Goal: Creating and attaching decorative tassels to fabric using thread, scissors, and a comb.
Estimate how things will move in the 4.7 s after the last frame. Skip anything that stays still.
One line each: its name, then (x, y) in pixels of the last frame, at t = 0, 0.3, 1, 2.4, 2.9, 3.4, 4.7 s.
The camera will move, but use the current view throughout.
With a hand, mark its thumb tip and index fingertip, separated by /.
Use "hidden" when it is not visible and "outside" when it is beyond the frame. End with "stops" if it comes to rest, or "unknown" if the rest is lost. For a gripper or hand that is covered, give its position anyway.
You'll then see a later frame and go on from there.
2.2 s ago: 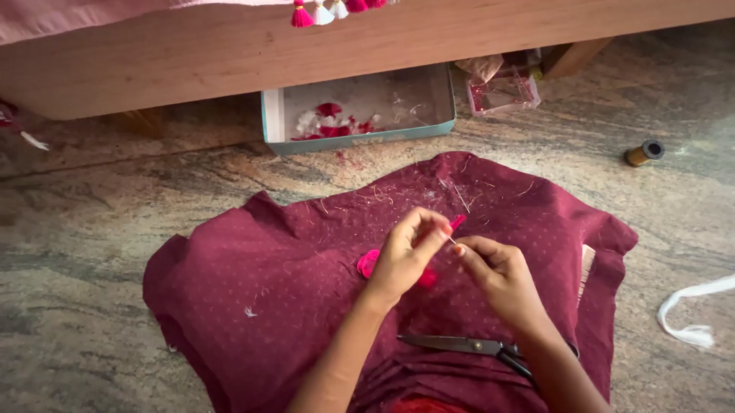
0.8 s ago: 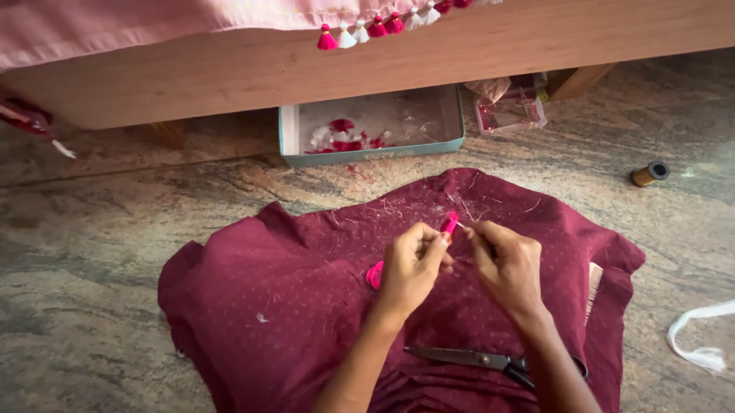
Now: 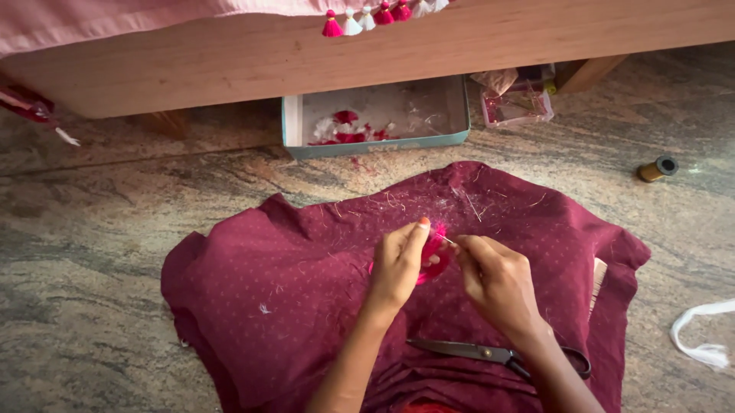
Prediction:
bright pink thread bundle: (434, 255) (439, 253) (427, 251) (467, 208) (583, 143) (506, 241) (495, 240)
metal needle: (450, 242) (448, 242) hidden (531, 139) (602, 126) hidden (523, 202)
left hand: (425, 223)/(442, 243) (438, 235)/(440, 244) (423, 229)/(428, 240) (412, 272)/(417, 285) (433, 255)/(432, 258) (524, 207)/(544, 186) (486, 229)/(507, 225)
right hand: (460, 250)/(457, 243) (453, 244)/(468, 260) (438, 225)/(450, 238) (534, 143)/(549, 157) (609, 132)/(612, 141) (553, 203)/(560, 199) (550, 165)/(531, 173)

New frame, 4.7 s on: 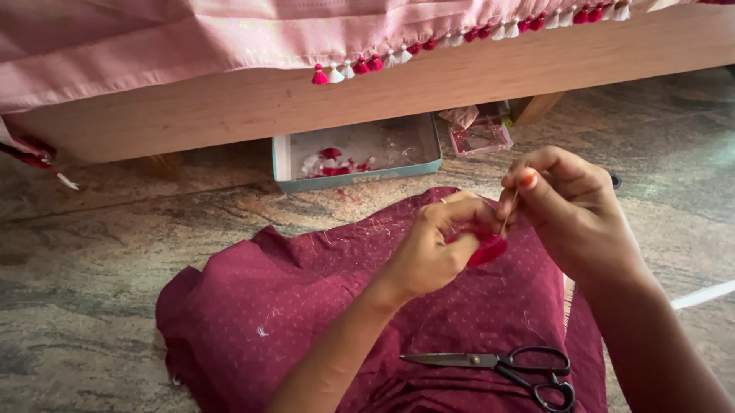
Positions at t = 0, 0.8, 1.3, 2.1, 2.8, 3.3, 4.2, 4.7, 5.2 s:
bright pink thread bundle: (487, 249) (493, 301) (495, 294) (478, 274) (474, 273) (476, 248) (508, 251) (593, 224) (536, 268)
metal needle: (509, 213) (512, 269) (519, 282) (514, 253) (501, 227) (499, 203) (556, 199) (641, 199) hidden
pale orange comb: (567, 298) (567, 298) (567, 298) (567, 298) (567, 298) (567, 298) (567, 298) (556, 314) (542, 270)
left hand: (478, 239)/(496, 236) (497, 272)/(482, 286) (484, 271)/(468, 297) (487, 295)/(497, 281) (488, 238)/(478, 269) (478, 212)/(495, 234) (541, 226)/(550, 215) (632, 218)/(639, 215) (506, 318)/(520, 316)
right hand: (529, 180)/(514, 188) (519, 190)/(515, 209) (532, 199)/(520, 225) (555, 204)/(532, 228) (529, 195)/(506, 215) (521, 174)/(503, 198) (558, 221)/(541, 214) (536, 344)/(562, 336) (552, 319)/(549, 309)

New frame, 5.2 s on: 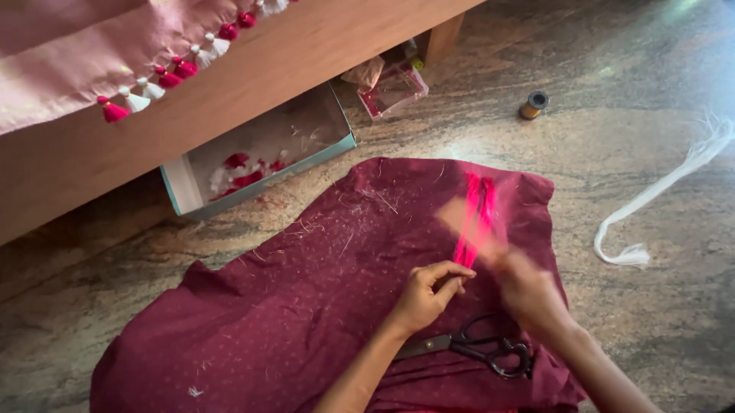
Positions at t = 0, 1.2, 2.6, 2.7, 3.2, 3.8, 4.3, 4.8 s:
bright pink thread bundle: (474, 220) (471, 222) (452, 244) (449, 243) (448, 249) (444, 253) (482, 220) (523, 186)
pale orange comb: (469, 227) (409, 245) (523, 139) (453, 180) (514, 153) (462, 239) (567, 220) (593, 214)
left hand: (459, 280)/(471, 274) (431, 277)/(435, 273) (398, 292)/(406, 286) (396, 289)/(404, 284) (394, 296)/(404, 289) (392, 294)/(398, 291) (516, 215)/(524, 201) (485, 233)/(494, 232)
right hand: (502, 267)/(498, 258) (478, 239)/(469, 234) (523, 191)/(523, 189) (502, 211)/(498, 202) (518, 199)/(518, 197) (516, 253)/(513, 241) (570, 256)/(574, 255) (579, 253)/(575, 255)

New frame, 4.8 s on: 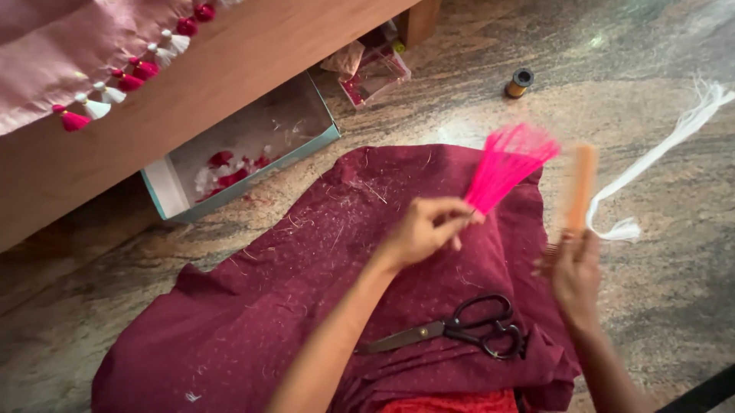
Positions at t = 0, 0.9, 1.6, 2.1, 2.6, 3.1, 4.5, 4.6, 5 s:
bright pink thread bundle: (505, 170) (443, 229) (431, 243) (407, 232) (253, 214) (219, 192) (170, 199) (168, 210) (204, 175)
pale orange comb: (579, 193) (455, 165) (497, 170) (487, 192) (378, 265) stops
left hand: (470, 220)/(479, 218) (391, 277)/(399, 272) (371, 286)/(380, 281) (345, 258)/(354, 250) (233, 202)/(238, 190) (140, 120)/(156, 124) (130, 122)/(148, 125) (130, 121)/(148, 128) (120, 128)/(136, 148)
right hand: (568, 232)/(564, 234) (496, 198)/(489, 195) (515, 206)/(517, 200) (451, 199)/(450, 191) (243, 188)/(238, 184) (186, 140)/(181, 138) (139, 134)/(140, 134) (142, 139)/(142, 135) (180, 146)/(175, 141)

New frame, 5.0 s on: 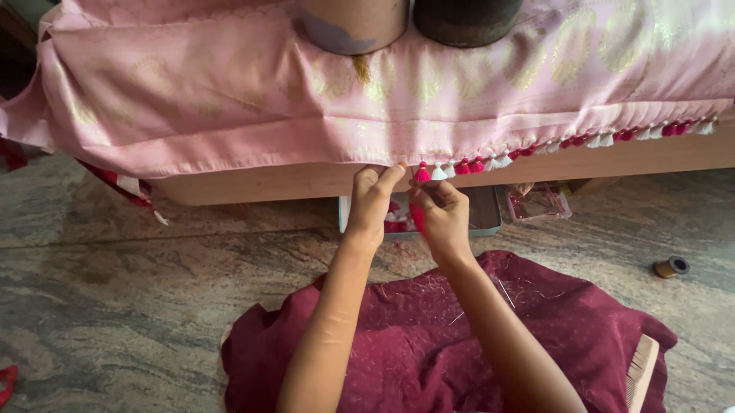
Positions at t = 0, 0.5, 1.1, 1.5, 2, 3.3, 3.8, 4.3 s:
bright pink thread bundle: (417, 216) (408, 227) (413, 211) (414, 222) (417, 191) (424, 203) (429, 154) (446, 106)
left hand: (401, 166)/(400, 182) (402, 164)/(409, 175) (409, 141)/(426, 159) (406, 141)/(416, 144) (423, 167)/(420, 149) (421, 166)/(437, 161) (414, 171)/(438, 164) (413, 171)/(440, 166)
right hand: (415, 190)/(412, 184) (412, 186)/(410, 179) (415, 174)/(413, 163) (413, 176)/(413, 173) (436, 156)/(431, 161) (438, 135)/(436, 131) (486, 13)/(485, 7) outside

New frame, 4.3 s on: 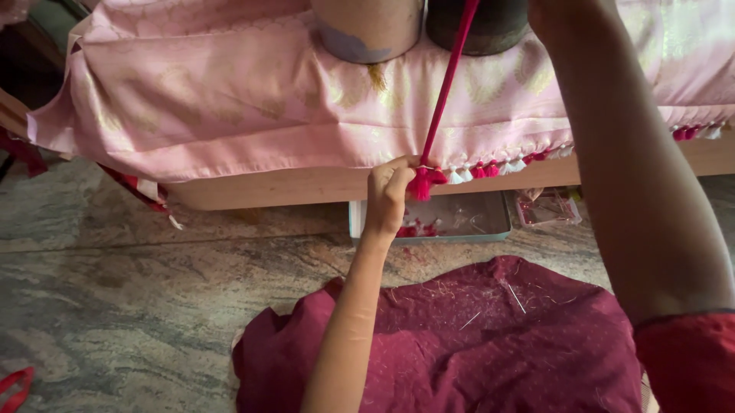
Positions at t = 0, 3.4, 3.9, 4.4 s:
bright pink thread bundle: (442, 103) (401, 212) (402, 205) (401, 192)
left hand: (409, 169)/(436, 164) (398, 180)/(385, 193) stops

